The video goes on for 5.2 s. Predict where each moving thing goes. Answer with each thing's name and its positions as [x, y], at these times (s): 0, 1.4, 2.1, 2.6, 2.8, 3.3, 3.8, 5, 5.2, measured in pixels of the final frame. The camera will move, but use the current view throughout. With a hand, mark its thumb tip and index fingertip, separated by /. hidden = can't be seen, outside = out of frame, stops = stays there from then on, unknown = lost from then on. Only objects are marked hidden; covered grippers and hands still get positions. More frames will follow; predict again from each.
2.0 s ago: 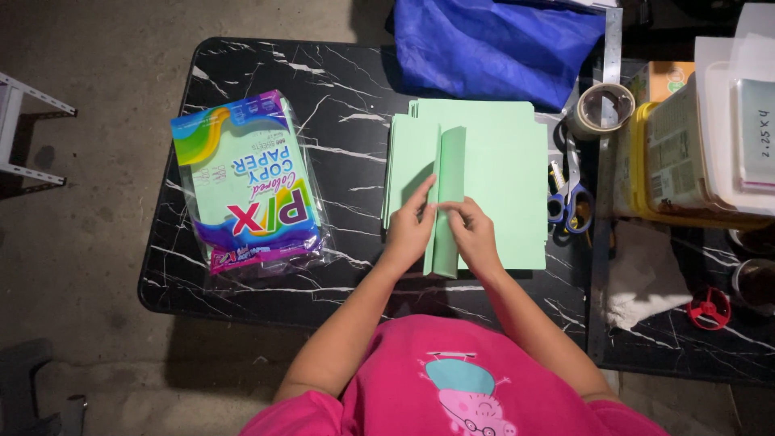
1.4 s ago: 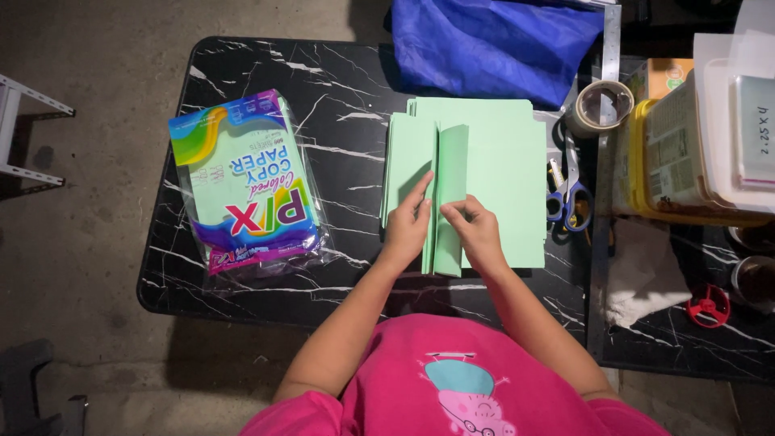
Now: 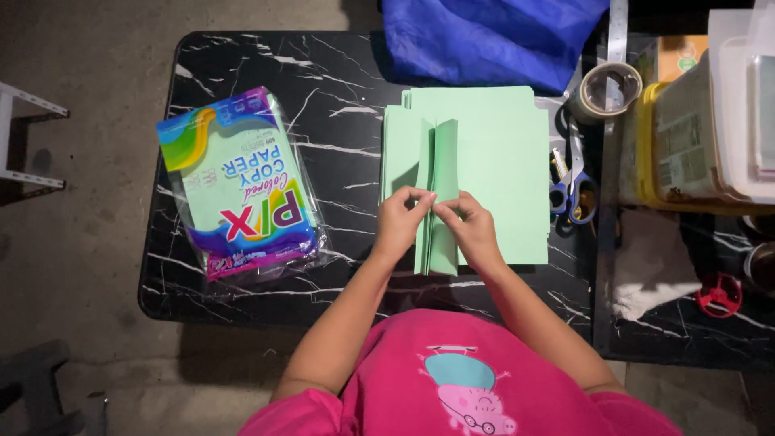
bunch of green paper sheets: [440, 197] [440, 194] [439, 195] [442, 197] [442, 199] [443, 196] [445, 197] [430, 188] [428, 179]
left hand: [433, 195]/[429, 196] [438, 190]/[433, 191] [433, 191]/[431, 191] [431, 190]/[430, 191] [432, 191]/[431, 193] [434, 193]/[433, 193] [433, 193]/[434, 189] [412, 186]/[416, 160] [407, 179]/[417, 162]
right hand: [438, 208]/[438, 208] [442, 201]/[437, 204] [446, 204]/[441, 207] [452, 206]/[450, 202] [456, 206]/[455, 186] [440, 205]/[443, 201] [454, 204]/[452, 196] [437, 193]/[432, 196] [433, 184]/[429, 188]

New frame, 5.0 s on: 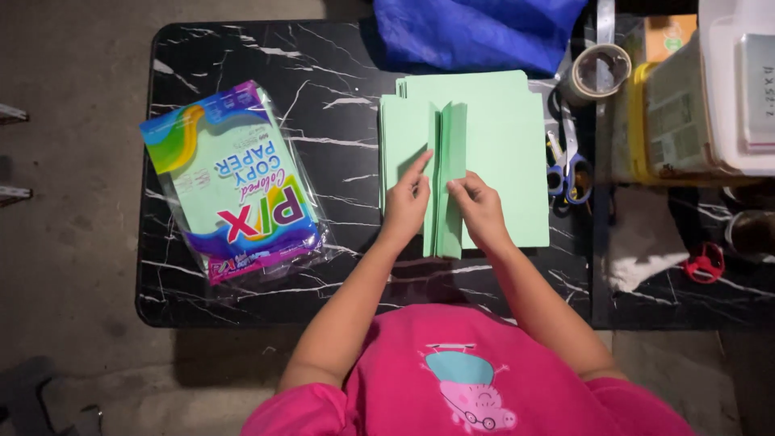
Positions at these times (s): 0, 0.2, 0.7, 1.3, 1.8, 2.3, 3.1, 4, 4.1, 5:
bunch of green paper sheets: [444, 180] [442, 172] [431, 158] [433, 158] [434, 157] [436, 155] [445, 152] [449, 151] [452, 150] [455, 153]
left hand: [427, 180]/[429, 153] [420, 173]/[430, 155] [422, 156]/[420, 148] [425, 153]/[426, 146] [428, 153]/[423, 145] [430, 150]/[427, 145] [435, 147]/[433, 144] [439, 146]/[435, 144] [443, 145]/[439, 142] [447, 146]/[441, 142]
right hand: [452, 185]/[446, 189] [448, 177]/[442, 180] [429, 163]/[428, 162] [430, 160]/[431, 162] [437, 159]/[433, 161] [435, 159]/[434, 159] [450, 151]/[446, 158] [463, 155]/[456, 142] [455, 152]/[452, 148] [460, 156]/[462, 156]

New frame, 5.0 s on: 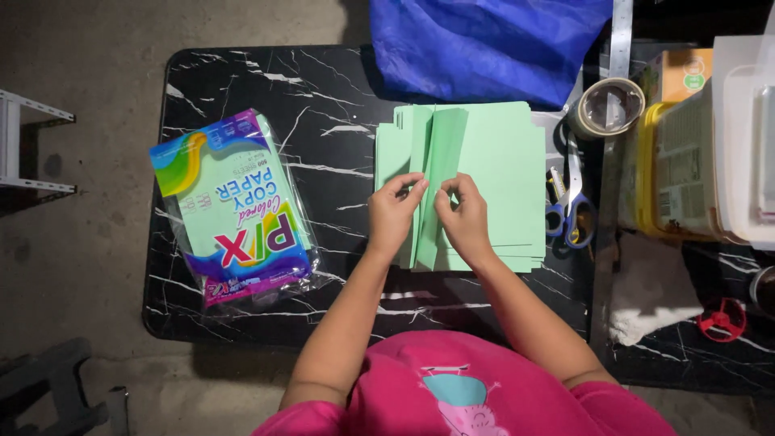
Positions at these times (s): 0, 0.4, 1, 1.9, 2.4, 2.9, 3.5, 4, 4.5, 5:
bunch of green paper sheets: [435, 188] [435, 189] [425, 190] [427, 186] [427, 186] [427, 185] [424, 185] [423, 185] [423, 188] [399, 198]
left hand: [425, 182]/[422, 176] [421, 183]/[420, 177] [415, 184]/[414, 177] [414, 178]/[417, 171] [417, 180]/[420, 175] [415, 178]/[419, 175] [412, 180]/[418, 176] [412, 179]/[416, 175] [412, 184]/[417, 179] [381, 201]/[386, 192]
right hand: [439, 192]/[442, 191] [446, 190]/[450, 187] [439, 194]/[439, 178] [420, 191]/[428, 189] [416, 195]/[424, 191] [425, 192]/[429, 190] [415, 193]/[422, 182] [424, 195]/[431, 172] [414, 199]/[420, 186] [398, 212]/[404, 195]

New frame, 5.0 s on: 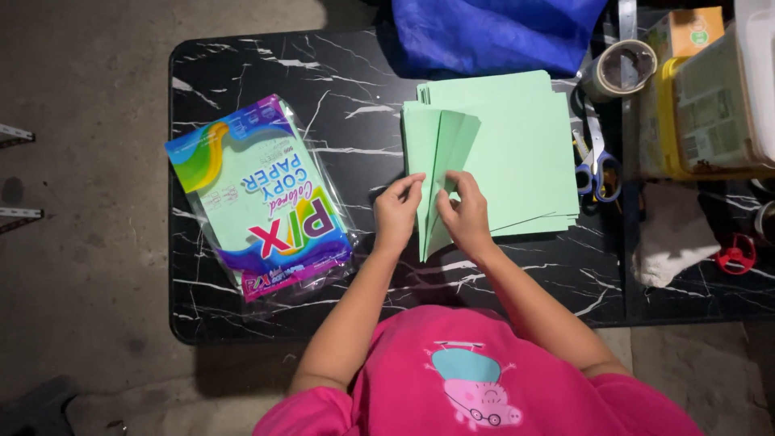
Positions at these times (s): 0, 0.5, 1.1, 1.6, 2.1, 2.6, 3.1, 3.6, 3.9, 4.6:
right hand: [441, 192]/[446, 175] [451, 188]/[458, 169] [457, 189]/[452, 164] [450, 185]/[445, 176] [439, 187]/[444, 180] [455, 183]/[460, 164] [441, 184]/[445, 175] [450, 183]/[448, 176] [458, 185]/[457, 161] [441, 185]/[445, 180]

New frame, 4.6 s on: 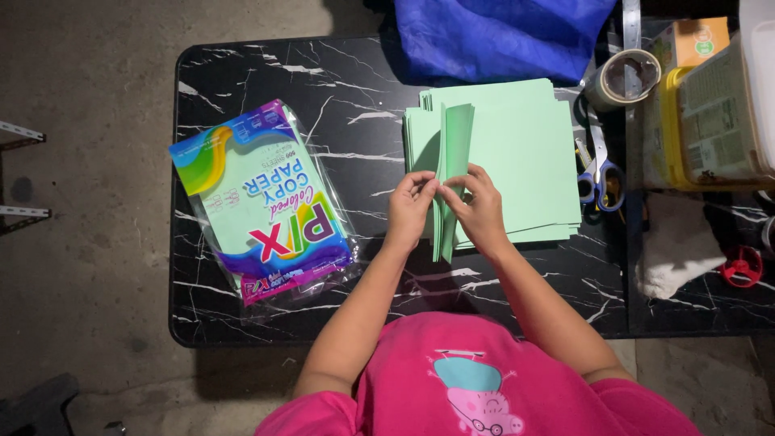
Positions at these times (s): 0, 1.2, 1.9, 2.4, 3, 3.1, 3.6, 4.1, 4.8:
bunch of green paper sheets: [449, 179] [452, 177] [452, 179] [450, 177] [453, 179] [453, 178] [453, 176] [459, 173] [607, 175]
left hand: [434, 183]/[434, 176] [433, 180]/[431, 174] [436, 181]/[434, 174] [431, 180]/[426, 169] [445, 179]/[446, 176] [444, 180]/[446, 177] [438, 176]/[440, 178] [448, 179]/[451, 169] [275, 225]/[280, 215]
right hand: [442, 189]/[447, 184] [458, 186]/[459, 184] [447, 188]/[450, 182] [454, 186]/[451, 187] [453, 186]/[451, 189] [452, 186]/[452, 189] [461, 186]/[464, 183] [457, 183]/[462, 170] [673, 201]/[675, 173]

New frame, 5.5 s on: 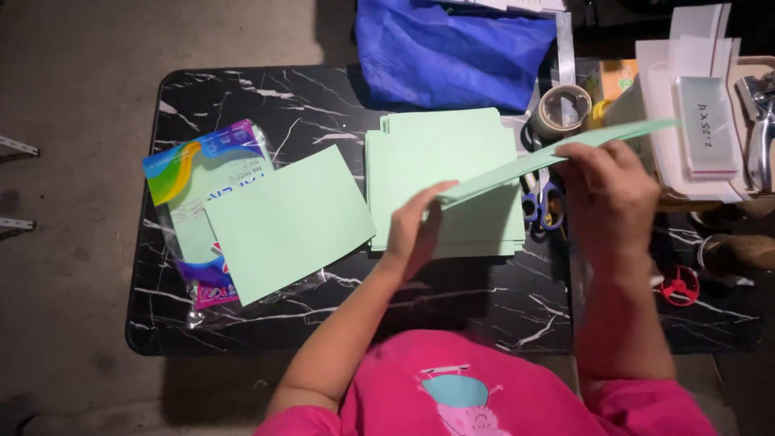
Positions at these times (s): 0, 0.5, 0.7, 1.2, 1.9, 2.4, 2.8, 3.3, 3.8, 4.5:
bunch of green paper sheets: [533, 167] [526, 149] [499, 159] [483, 152] [456, 153] [451, 182] [449, 175] stops
left hand: [451, 210]/[453, 181] [418, 177]/[431, 166] [425, 172]/[428, 158] [408, 173]/[405, 162] [405, 185]/[390, 169] [408, 205]/[394, 175] [440, 186]/[428, 158] [439, 186]/[427, 158] [423, 253]/[414, 222] [341, 234]/[339, 219]
right hand: [556, 159]/[560, 152] [565, 149]/[578, 135] [537, 165]/[555, 138] [522, 166]/[527, 153] [507, 177]/[509, 167] [496, 201]/[514, 183] [445, 188]/[458, 161] [445, 191]/[457, 163] [448, 186]/[459, 158] [442, 174]/[445, 168]

